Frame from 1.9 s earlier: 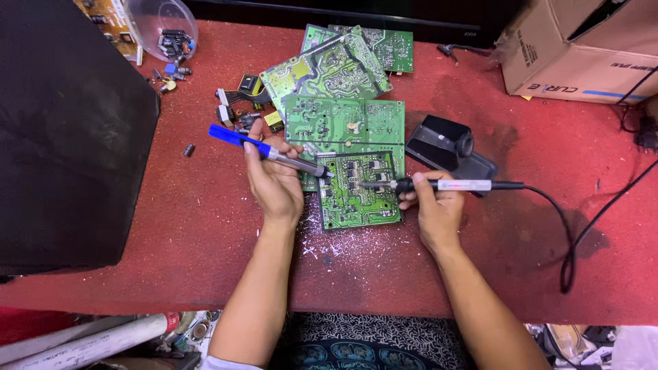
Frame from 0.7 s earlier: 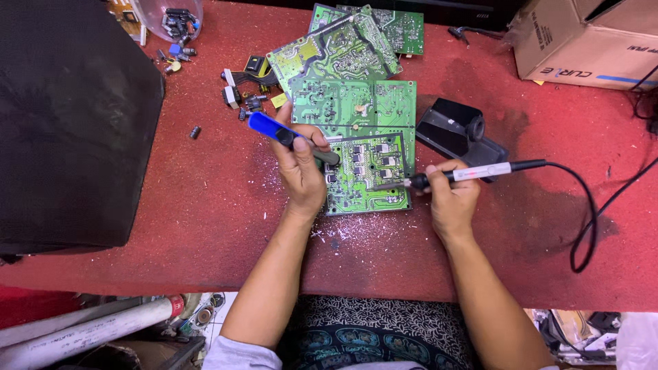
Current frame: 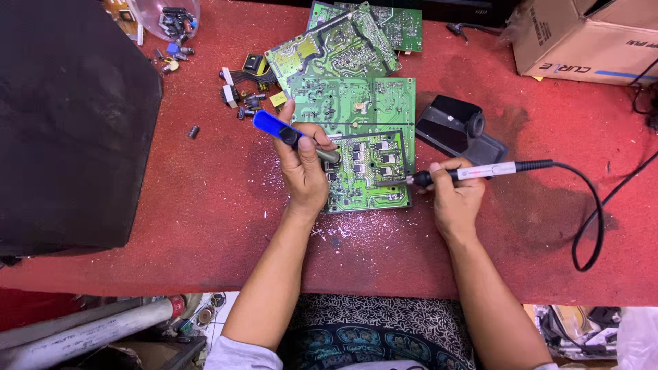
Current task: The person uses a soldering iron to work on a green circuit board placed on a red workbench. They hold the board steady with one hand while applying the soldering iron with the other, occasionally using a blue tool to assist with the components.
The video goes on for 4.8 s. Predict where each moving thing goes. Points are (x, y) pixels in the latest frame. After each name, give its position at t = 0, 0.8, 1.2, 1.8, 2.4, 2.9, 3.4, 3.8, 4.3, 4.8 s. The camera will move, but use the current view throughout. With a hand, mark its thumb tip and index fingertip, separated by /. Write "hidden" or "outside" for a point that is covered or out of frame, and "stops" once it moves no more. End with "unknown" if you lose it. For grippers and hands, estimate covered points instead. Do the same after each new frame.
soldering iron with white and black handle: (463, 174) (471, 171) (469, 170) (468, 172) (451, 229) (454, 230) (451, 225) (446, 222) (440, 215) (458, 216)
blue desoldering pump: (295, 139) (297, 139) (296, 140) (295, 141) (300, 145) (300, 145) (301, 145) (299, 147) (293, 151) (278, 144)
left hand: (300, 138)/(288, 104) (303, 140)/(289, 105) (302, 140)/(289, 106) (302, 141)/(289, 107) (306, 145)/(290, 111) (307, 146)/(293, 111) (307, 146)/(293, 111) (304, 147)/(290, 113) (297, 152)/(283, 117) (282, 146)/(260, 116)
right hand: (435, 165)/(436, 168) (443, 162)/(444, 165) (435, 159)/(434, 163) (438, 160)/(437, 165) (419, 213)/(427, 206) (424, 214)/(431, 208) (421, 210)/(428, 204) (438, 209)/(433, 195) (431, 203)/(428, 187) (447, 207)/(442, 188)

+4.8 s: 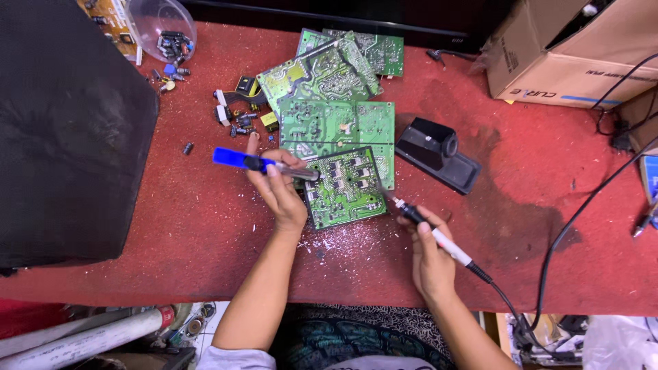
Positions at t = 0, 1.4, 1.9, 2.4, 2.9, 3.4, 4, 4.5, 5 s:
soldering iron with white and black handle: (433, 231) (438, 234) (431, 244) (441, 226) (442, 225) (438, 228) (439, 226) (434, 229) (439, 205)
blue desoldering pump: (266, 165) (277, 164) (289, 203) (303, 184) (297, 180) (295, 183) (290, 179) (291, 183) (295, 183)
left hand: (270, 168)/(250, 140) (280, 169)/(276, 139) (290, 211)/(297, 179) (309, 194)/(310, 164) (302, 189)/(302, 162) (300, 192)/(300, 165) (299, 186)/(299, 161) (298, 192)/(303, 168) (300, 192)/(306, 167)
right hand: (423, 224)/(419, 206) (420, 221)/(422, 205) (408, 230)/(412, 216) (413, 211)/(414, 203) (413, 207)/(414, 203) (409, 213)/(412, 207) (408, 210)/(410, 204) (406, 213)/(410, 207) (400, 197)/(403, 192)

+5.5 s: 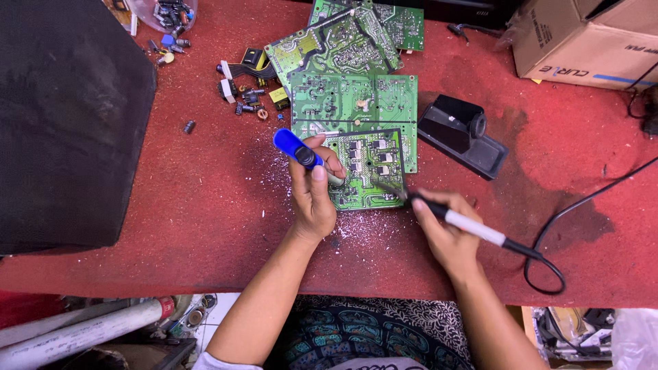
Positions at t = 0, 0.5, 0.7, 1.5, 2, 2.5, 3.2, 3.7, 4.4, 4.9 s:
soldering iron with white and black handle: (454, 219) (465, 212) (466, 204) (464, 213) (466, 205) (463, 209) (463, 209) (459, 208) (461, 216) (453, 215)
right hand: (414, 203)/(421, 194) (430, 196)/(432, 190) (427, 188)/(428, 184) (428, 193)/(429, 186) (430, 188)/(431, 183) (427, 192)/(429, 184) (432, 194)/(432, 187) (428, 190)/(429, 182) (430, 196)/(431, 190) (420, 195)/(422, 188)

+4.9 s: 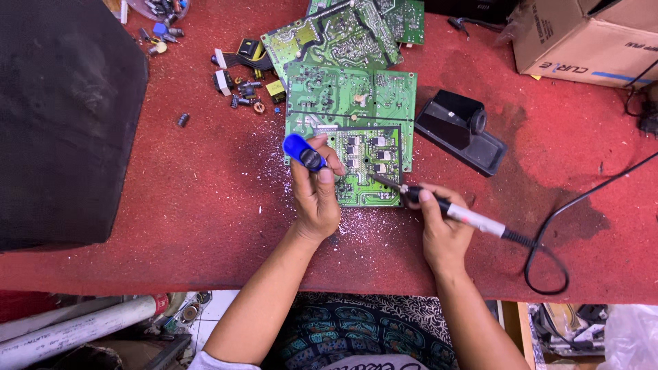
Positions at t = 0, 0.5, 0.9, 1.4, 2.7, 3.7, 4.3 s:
soldering iron with white and black handle: (452, 212) (461, 217) (463, 214) (457, 211) (445, 228) (420, 251) (417, 254)
right hand: (420, 191)/(422, 185) (428, 196)/(428, 194) (430, 194)/(429, 191) (426, 190)/(427, 185) (410, 208)/(417, 199) (393, 233)/(402, 214) (393, 235)/(398, 218)

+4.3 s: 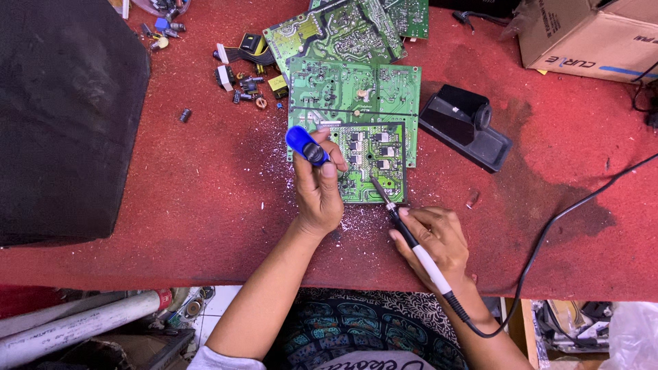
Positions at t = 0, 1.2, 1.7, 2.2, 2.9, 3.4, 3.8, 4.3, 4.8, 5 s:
soldering iron with white and black handle: (419, 251) (425, 249) (428, 247) (422, 246) (425, 248) (426, 249) (423, 244) (424, 243) (451, 222) (452, 219)
right hand: (395, 231)/(400, 214) (398, 229)/(405, 213) (403, 227)/(410, 211) (395, 225)/(404, 210) (399, 228)/(405, 213) (400, 228)/(406, 213) (399, 222)/(405, 208) (398, 223)/(405, 206) (423, 203)/(426, 188) (422, 201)/(423, 188)

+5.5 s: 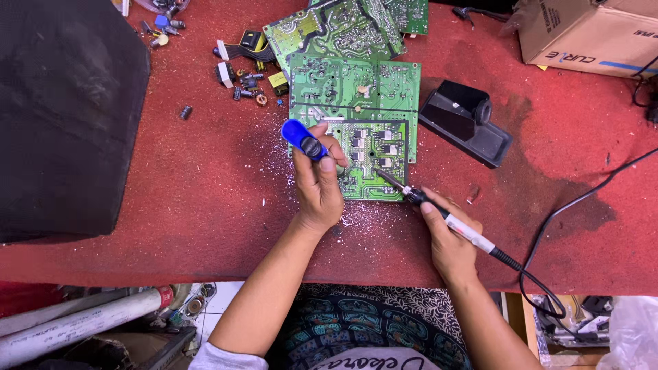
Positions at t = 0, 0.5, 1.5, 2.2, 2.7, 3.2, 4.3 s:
soldering iron with white and black handle: (449, 220) (455, 218) (449, 208) (444, 210) (444, 228) (404, 242) (408, 247)
right hand: (420, 205)/(424, 189) (434, 202)/(433, 184) (426, 191)/(425, 176) (418, 195)/(421, 183) (417, 209)/(422, 193) (380, 220)/(385, 206) (385, 224)/(389, 210)

